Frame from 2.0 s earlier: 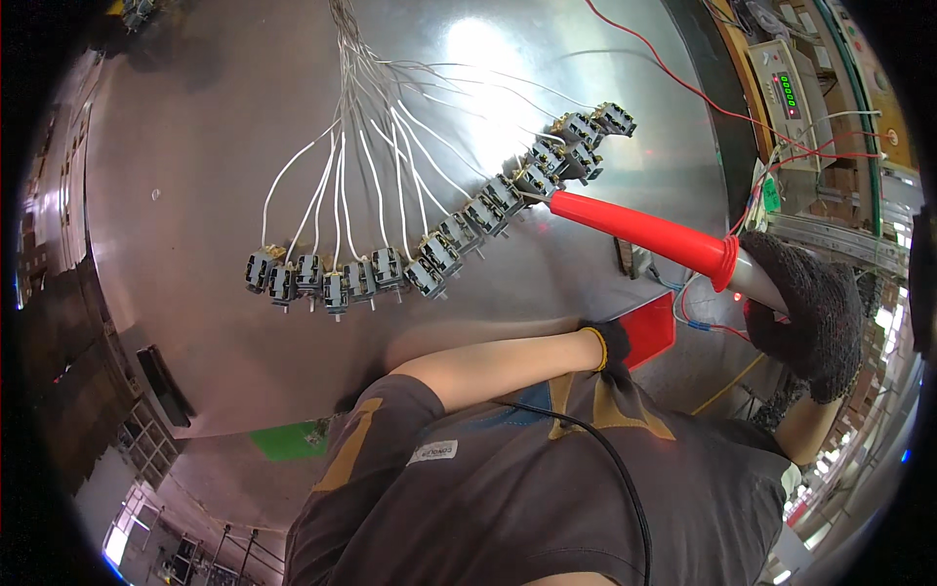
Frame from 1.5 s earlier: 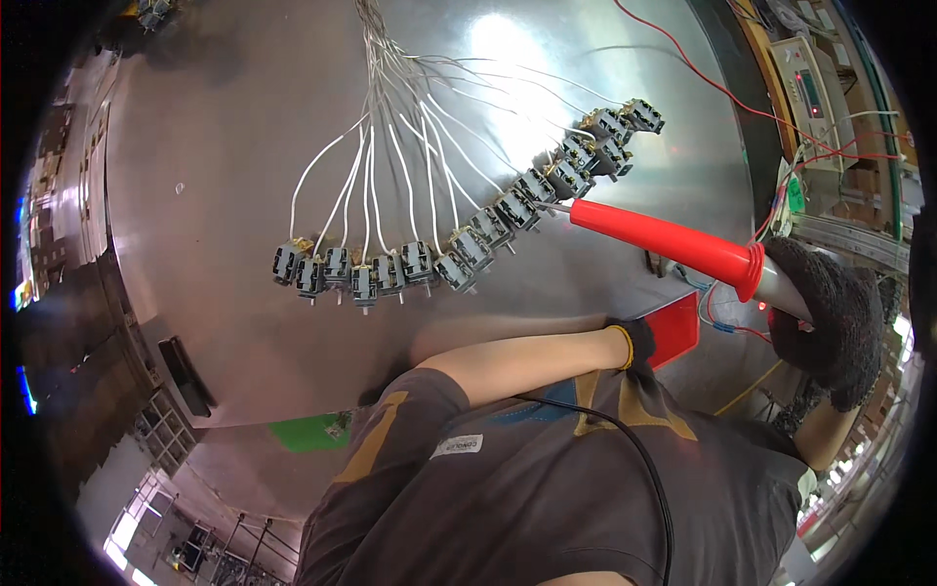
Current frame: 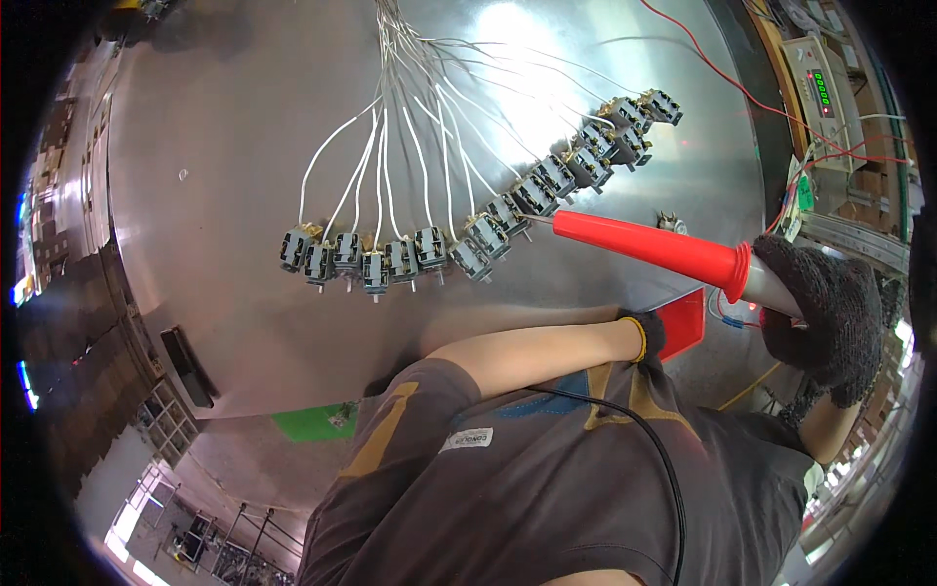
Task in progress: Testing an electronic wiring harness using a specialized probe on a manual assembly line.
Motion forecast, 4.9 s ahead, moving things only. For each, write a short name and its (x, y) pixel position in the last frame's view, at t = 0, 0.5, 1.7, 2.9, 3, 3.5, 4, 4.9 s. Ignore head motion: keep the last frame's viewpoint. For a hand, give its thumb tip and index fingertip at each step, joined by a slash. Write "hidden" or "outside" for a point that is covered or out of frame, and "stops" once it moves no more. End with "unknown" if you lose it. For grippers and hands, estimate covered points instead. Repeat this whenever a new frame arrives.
large red test probe: (669, 252) (667, 263) (659, 268) (637, 288) (637, 287) (645, 273) (623, 252) (616, 264)
left hand: (643, 361)/(642, 342) (642, 353)/(642, 344) (641, 354)/(641, 344) (632, 360)/(630, 340) (645, 366)/(648, 347) (652, 353)/(650, 340) (668, 352)/(664, 339) (658, 290)/(664, 277)
right hand: (783, 314)/(765, 252) (783, 322)/(768, 256) (770, 328)/(755, 262) (760, 341)/(746, 275) (760, 340)/(746, 275) (773, 332)/(758, 262) (769, 312)/(744, 233) (769, 307)/(739, 223)

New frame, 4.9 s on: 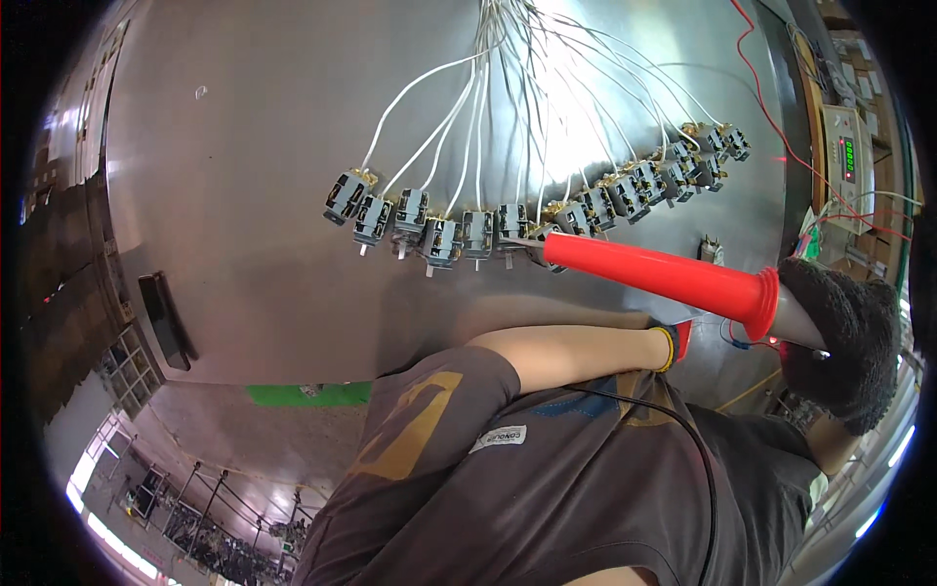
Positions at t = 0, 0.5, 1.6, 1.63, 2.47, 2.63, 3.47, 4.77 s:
large red test probe: (679, 278) (664, 275) (634, 283) (633, 283) (626, 294) (479, 380) (418, 289) (663, 328)
bundle of white wires with grey switches: (530, 146) (530, 146) (530, 146) (530, 146) (530, 146) (530, 146) (546, 116) (588, 133)
left hand: (667, 306)/(676, 295) (682, 312)/(695, 303) (696, 332)/(705, 323) (697, 333)/(706, 323) (721, 342)/(741, 252) (593, 389)/(620, 330) (466, 237)/(411, 190) (577, 405)/(585, 397)
right hand: (799, 340)/(798, 266) (792, 337)/(787, 260) (785, 345)/(778, 258) (784, 346)/(778, 257) (744, 369)/(748, 272) (619, 410)/(607, 331) (528, 329)/(529, 264) (700, 399)/(717, 360)

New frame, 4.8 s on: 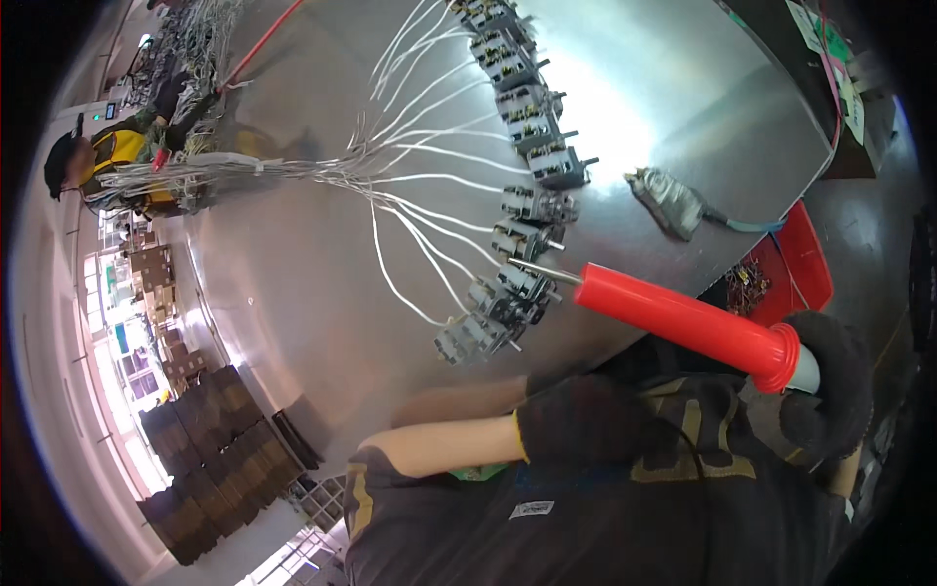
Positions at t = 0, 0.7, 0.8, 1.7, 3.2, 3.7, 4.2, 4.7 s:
large red test probe: (691, 325) (714, 294) (711, 292) (708, 301) (720, 286) (716, 289) (714, 290) (693, 340)
left hand: (630, 450)/(647, 435) (634, 428)/(656, 410) (631, 426)/(658, 407) (628, 428)/(652, 408) (634, 418)/(653, 402) (635, 418)/(643, 403) stops
right hand: (785, 399)/(790, 331) (794, 403)/(803, 327) (791, 402)/(800, 324) (798, 407)/(812, 332) (847, 426)/(853, 354) (847, 423)/(845, 353) (844, 431)/(842, 358) (804, 476)/(807, 407)

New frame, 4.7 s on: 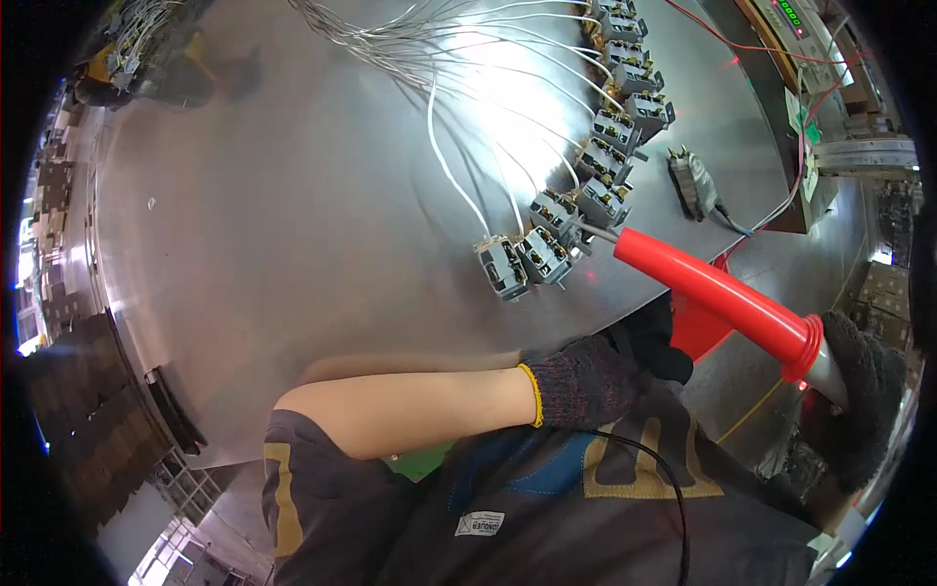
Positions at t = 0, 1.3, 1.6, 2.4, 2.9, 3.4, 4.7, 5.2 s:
large red test probe: (723, 297) hidden hidden hidden hidden hidden (684, 334) hidden

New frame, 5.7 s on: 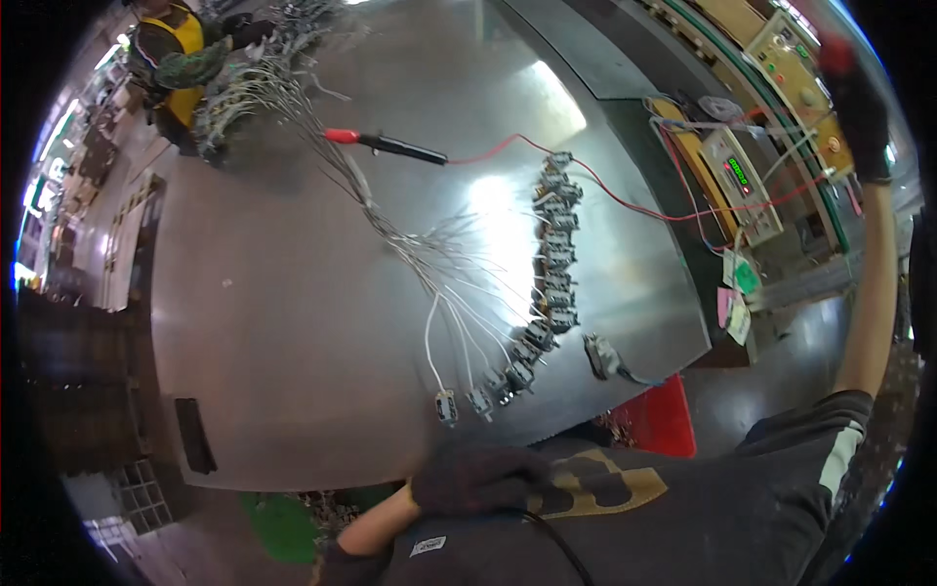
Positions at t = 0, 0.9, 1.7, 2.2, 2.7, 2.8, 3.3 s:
bundle of white wires with grey switches: (471, 278) (471, 278) (446, 294) (419, 300) (485, 199) (509, 173) (560, 60)
black and red clip lead: (389, 145) (389, 145) (381, 163) (591, 173) (691, 193) stops
left hand: (522, 485)/(534, 473) (306, 222)/(305, 196) (305, 188)/(319, 193) (323, 253)/(335, 270) (343, 106)/(330, 99) (372, 66)/(362, 61) outside
right hand: (799, 81)/(798, 55) (588, 139)/(586, 108) (374, 172)/(379, 160) (686, 182)/(699, 155) (605, 366)/(615, 333) (602, 364)/(612, 332) (594, 370)/(606, 333)

